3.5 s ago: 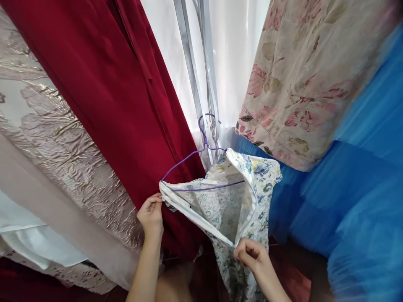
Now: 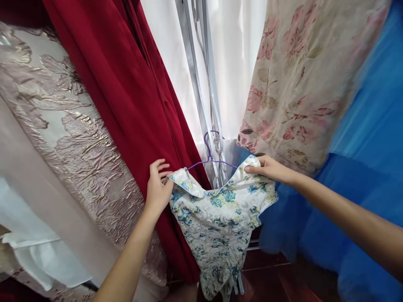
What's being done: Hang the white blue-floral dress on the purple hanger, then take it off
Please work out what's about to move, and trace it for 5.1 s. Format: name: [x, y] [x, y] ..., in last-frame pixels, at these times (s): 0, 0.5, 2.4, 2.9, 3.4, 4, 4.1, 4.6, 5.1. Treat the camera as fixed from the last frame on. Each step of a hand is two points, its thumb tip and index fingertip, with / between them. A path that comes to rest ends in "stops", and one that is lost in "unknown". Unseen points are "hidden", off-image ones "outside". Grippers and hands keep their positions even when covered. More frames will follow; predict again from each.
white blue-floral dress: [220, 226] [224, 223] [231, 222] [227, 226] [224, 228] [233, 219] [233, 220] [246, 225] [244, 217]
purple wire hanger: [212, 164] [212, 164] hidden hidden [227, 168] stops
left hand: [173, 176]/[164, 162] [175, 183]/[175, 180] unknown
right hand: [246, 169]/[243, 171] [252, 170]/[265, 178] [280, 165]/[271, 174] unknown

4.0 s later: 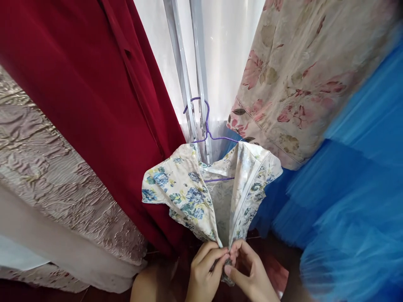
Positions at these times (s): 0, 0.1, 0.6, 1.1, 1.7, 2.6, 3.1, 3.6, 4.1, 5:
white blue-floral dress: [211, 206] [211, 206] [222, 213] [221, 206] [206, 209] [208, 199] [221, 209] [244, 209] [245, 268] [210, 232]
left hand: [222, 255]/[230, 255] [223, 257]/[231, 256] [213, 197]/[216, 194] [209, 145]/[209, 145] [210, 172]/[221, 170] [147, 148]/[137, 151] [156, 192]/[148, 196] [208, 217]/[210, 228] [239, 242]/[249, 253] [150, 242]/[159, 247]
right hand: [225, 263]/[231, 259] [225, 263]/[229, 257] [228, 261]/[233, 271] [233, 257]/[238, 266] [219, 181]/[213, 186] [213, 206]/[212, 217] [222, 229]/[222, 243] [251, 237]/[252, 252] [232, 274]/[229, 264] [226, 173]/[226, 179]

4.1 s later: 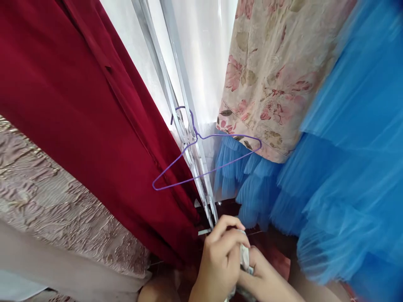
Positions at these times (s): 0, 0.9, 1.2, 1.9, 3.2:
white blue-floral dress: [244, 262] [209, 233] [197, 220] [198, 215] [186, 235]
left hand: [235, 238]/[245, 247] [152, 251]/[161, 255] [122, 218]/[134, 215] [141, 180]/[146, 180] [127, 170]/[138, 166]
right hand: [233, 270]/[230, 261] [219, 174]/[220, 180] [224, 178]/[224, 186] [222, 188]/[228, 197] [212, 198]/[218, 207]

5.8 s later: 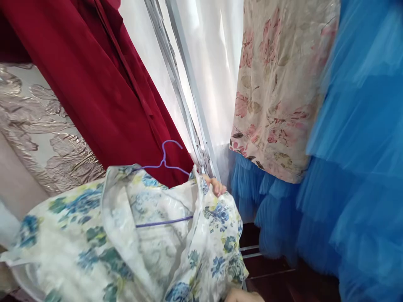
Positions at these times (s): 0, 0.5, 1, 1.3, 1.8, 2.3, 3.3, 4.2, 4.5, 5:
white blue-floral dress: hidden hidden [199, 234] [202, 224] [203, 230] [209, 223] [220, 226] [208, 235] [205, 219] [223, 229]

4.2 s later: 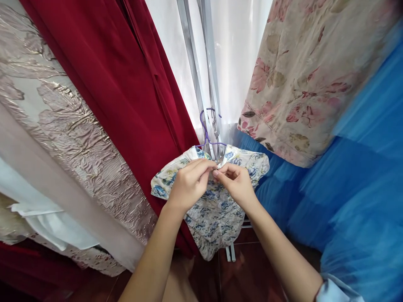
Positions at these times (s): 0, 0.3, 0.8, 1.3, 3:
white blue-floral dress: [214, 206] [211, 191] [224, 203] [230, 266] [211, 194]
left hand: [209, 170]/[218, 169] [163, 145]/[162, 144] [163, 198]/[159, 200] [227, 218]/[237, 223] [143, 172]/[151, 170]
right hand: [213, 173]/[217, 178] [216, 190]/[222, 197] [232, 229]/[238, 237] [229, 268]/[221, 245] [239, 149]/[240, 152]

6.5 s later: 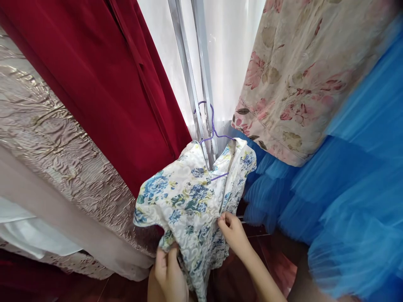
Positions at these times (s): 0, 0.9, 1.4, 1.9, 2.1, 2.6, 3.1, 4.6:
white blue-floral dress: [196, 210] [216, 196] [225, 205] [222, 203] [219, 206] [217, 205] [221, 197] [239, 242]
left hand: [172, 247]/[169, 243] [233, 244]/[240, 241] [215, 150]/[216, 150] [220, 167]/[224, 161] [215, 173]/[225, 163] [199, 154]/[204, 147] [152, 178]/[144, 172] [197, 265]/[202, 255]
right hand: [219, 220]/[222, 227] [233, 247]/[237, 253] [231, 253]/[238, 263] [232, 208]/[229, 212] [219, 173]/[216, 180] [218, 179]/[223, 188] [232, 215]/[238, 221] [248, 181]/[244, 178]

